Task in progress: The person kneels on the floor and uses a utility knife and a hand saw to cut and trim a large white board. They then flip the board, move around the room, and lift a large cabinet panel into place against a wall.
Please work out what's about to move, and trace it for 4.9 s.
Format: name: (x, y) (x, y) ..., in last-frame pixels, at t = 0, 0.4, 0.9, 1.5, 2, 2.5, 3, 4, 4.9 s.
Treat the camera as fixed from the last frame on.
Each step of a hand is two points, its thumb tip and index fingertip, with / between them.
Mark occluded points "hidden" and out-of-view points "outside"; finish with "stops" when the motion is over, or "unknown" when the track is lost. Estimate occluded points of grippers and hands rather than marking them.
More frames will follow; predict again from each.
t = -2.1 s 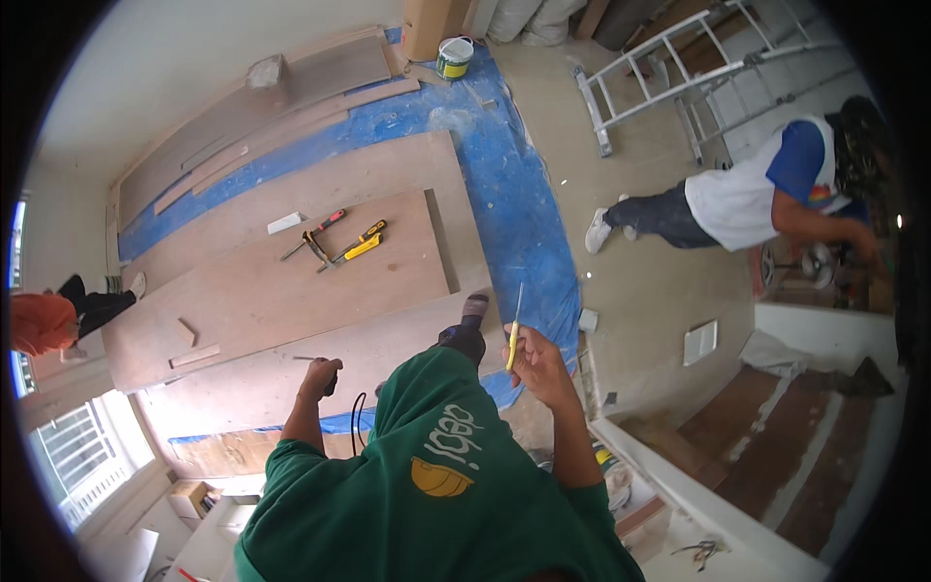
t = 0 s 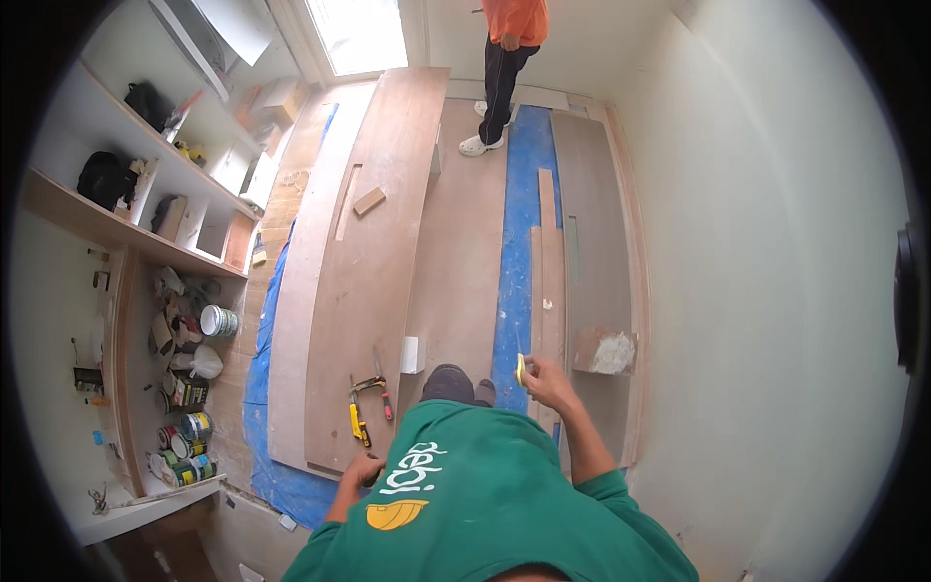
yellow-handled scissors: (521, 365) (505, 244) (505, 140) (482, 51) (465, 37) (463, 60) (462, 65) stops
black tape measure with strap: (370, 476) (394, 402) (390, 221) (424, 169) (420, 74) (415, 87) (400, 91) stops
left hand: (394, 457)/(385, 453) (407, 378)/(405, 384) (401, 211)/(394, 217) (432, 158)/(427, 172) (428, 68)/(418, 80) (423, 83)/(407, 90) (411, 91)/(389, 91) (410, 91)/(386, 93) unknown
right hand: (523, 378)/(526, 372) (501, 245)/(507, 247) (502, 138)/(503, 147) (478, 49)/(482, 57) (463, 35)/(467, 41) (461, 57)/(465, 64) (461, 62)/(465, 67) stops

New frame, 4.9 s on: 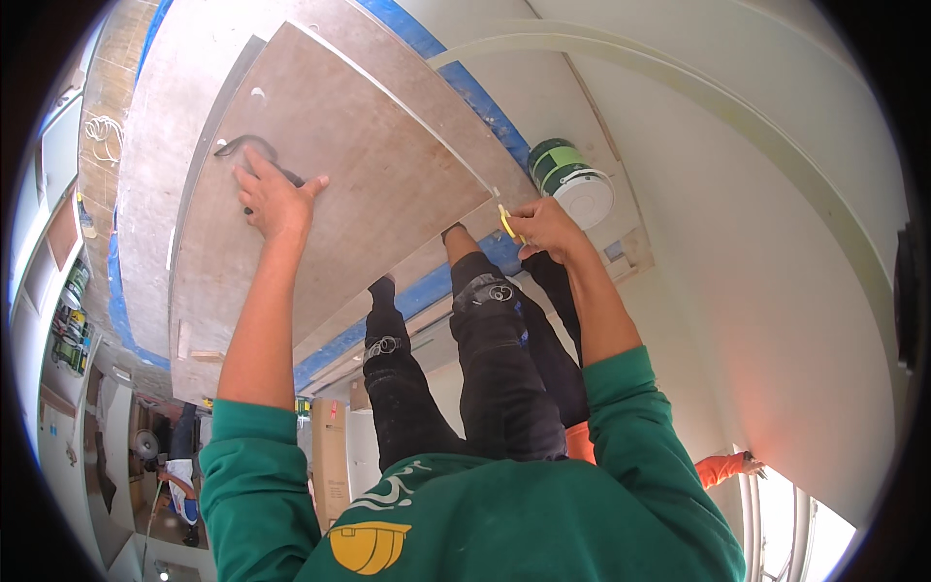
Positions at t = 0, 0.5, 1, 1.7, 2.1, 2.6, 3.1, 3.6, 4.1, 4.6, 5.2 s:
yellow-handled scissors: (505, 218) (506, 214) (500, 194) (507, 262) (516, 368) (403, 362) (283, 382) (275, 401) (239, 418) (244, 473) hidden
black tape measure with strap: (283, 177) (284, 176) (284, 176) (371, 411) (361, 451) (405, 466) (420, 457) (384, 460) (362, 471) (291, 475) (249, 470)
right hand: (502, 222)/(509, 232) (506, 217)/(508, 222) (500, 202)/(511, 177) (515, 278)/(519, 258) (516, 386)/(525, 365) (401, 371)/(409, 357) (295, 394)/(286, 374) (290, 409)/(279, 395) (246, 425)/(242, 413) (249, 475)/(251, 472) (246, 475)/(246, 464)

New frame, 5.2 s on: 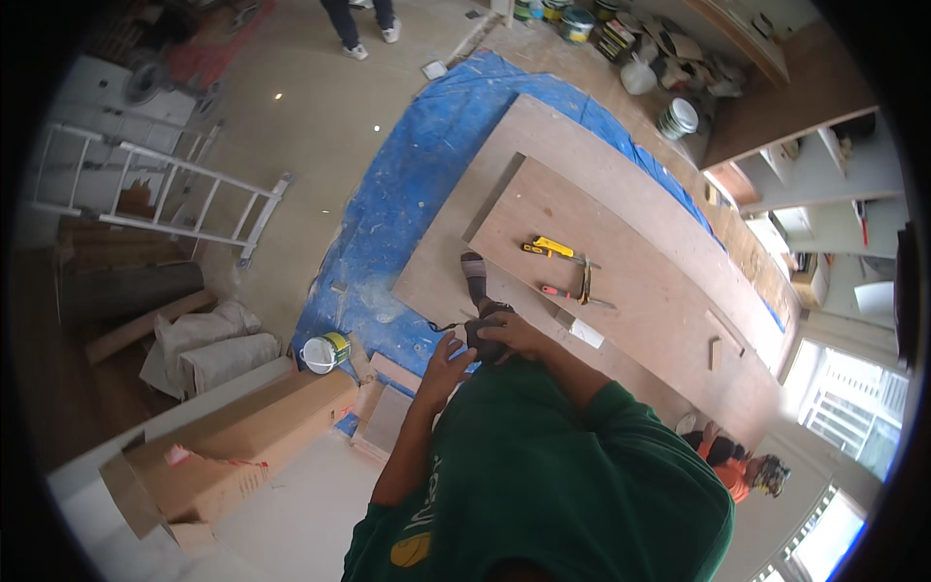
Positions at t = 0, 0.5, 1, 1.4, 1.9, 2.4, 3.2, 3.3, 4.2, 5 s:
black tape measure with strap: (482, 338) (515, 249) (492, 233) (536, 163) (582, 92) (593, 26) outside outside outside hidden
left hand: (470, 350)/(455, 335) (352, 389)/(348, 393) (316, 271)/(316, 275) (333, 193)/(328, 202) (421, 81)/(417, 94) (498, 22)/(492, 31) (544, 33)/(537, 39) (549, 33)/(542, 40) (601, 15)/(595, 28) (520, 71)/(519, 82)
right hand: (481, 332)/(481, 326) (520, 265)/(525, 275) (500, 252)/(508, 262) (472, 267)/(477, 288) (573, 130)/(573, 146) (589, 62)/(579, 75) outside/(689, 1) outside (652, 12)/(655, 21) unknown

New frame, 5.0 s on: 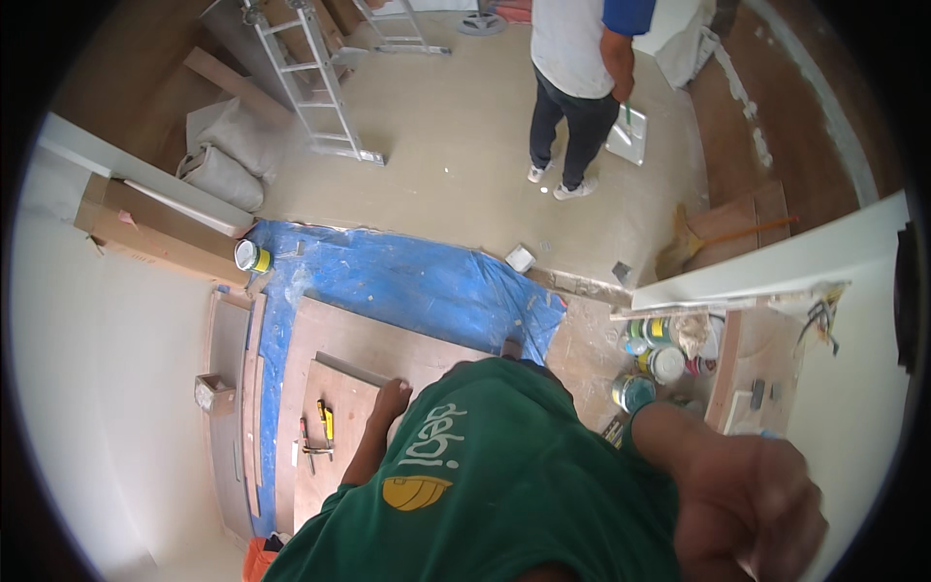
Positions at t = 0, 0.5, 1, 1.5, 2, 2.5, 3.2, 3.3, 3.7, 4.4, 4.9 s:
gray pedestal fan: (480, 20) (480, 20) (480, 20) (480, 20) (480, 20) (480, 20) (480, 20) (480, 20) outside outside outside
left hand: (408, 387)/(405, 386) (417, 417)/(416, 421) (362, 281)/(361, 285) (364, 202)/(365, 210) (370, 137)/(368, 145) (392, 34)/(393, 37) (429, 29)/(431, 34) (427, 17)/(430, 21) (432, 3)/(431, 9) (536, 15)/(540, 22) (531, 27)/(533, 35)

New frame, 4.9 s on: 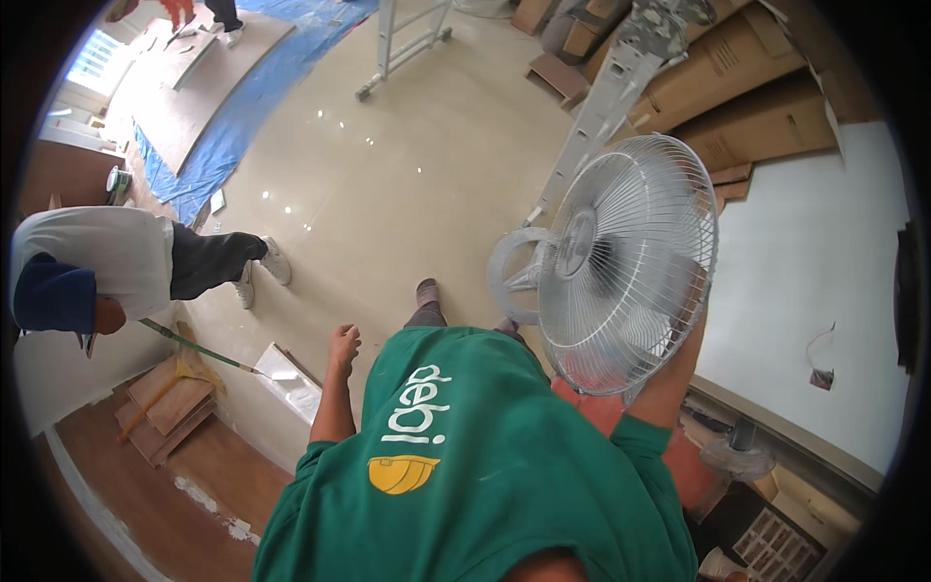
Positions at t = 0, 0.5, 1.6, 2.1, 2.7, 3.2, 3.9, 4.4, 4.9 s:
gray pedestal fan: (623, 265) (524, 180) (478, 147) (531, 167) (473, 129) stops
left hand: (357, 328)/(356, 325) (344, 347)/(346, 349) (349, 356)/(350, 358) (267, 302)/(268, 303) (243, 210)/(245, 217) (219, 200)/(226, 210) (158, 164)/(161, 168) (147, 165)/(152, 168) (103, 161)/(105, 162)
right hand: (671, 274)/(663, 276) (571, 166)/(569, 172) (518, 128)/(517, 129) (580, 146)/(577, 148) (327, 67)/(340, 59) (237, 62)/(244, 58) (252, 66)/(254, 68) (183, 44)/(187, 44) (164, 72)/(169, 73)

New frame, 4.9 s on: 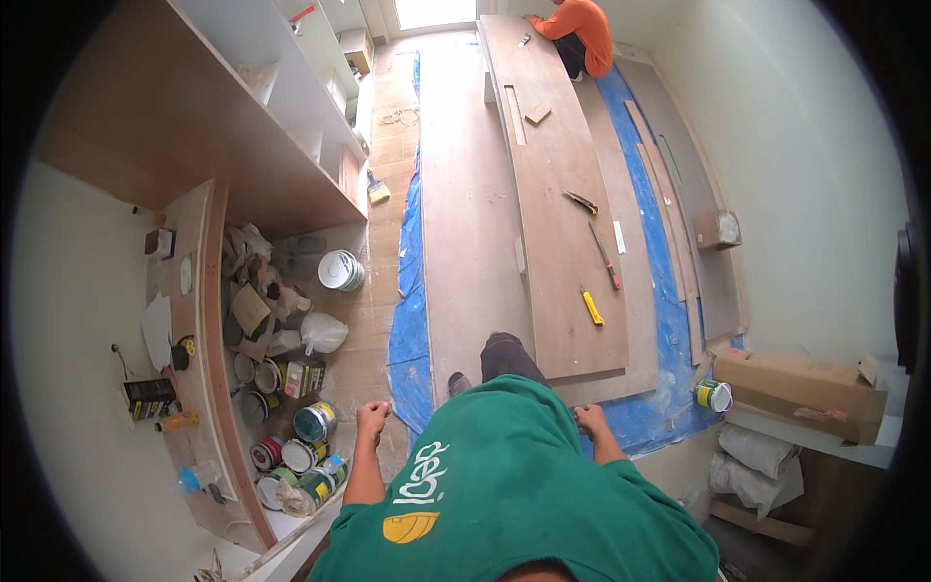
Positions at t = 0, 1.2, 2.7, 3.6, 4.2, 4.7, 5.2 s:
left hand: (386, 404)/(387, 406) (369, 148)/(370, 156) (378, 38)/(380, 41) (436, 50)/(439, 54) (403, 32)/(403, 38) (394, 20)/(393, 26) (392, 19)/(390, 27)
right hand: (573, 409)/(573, 413) (525, 167)/(530, 177) (446, 10)/(449, 13) (400, 31)/(400, 34) outside outside outside

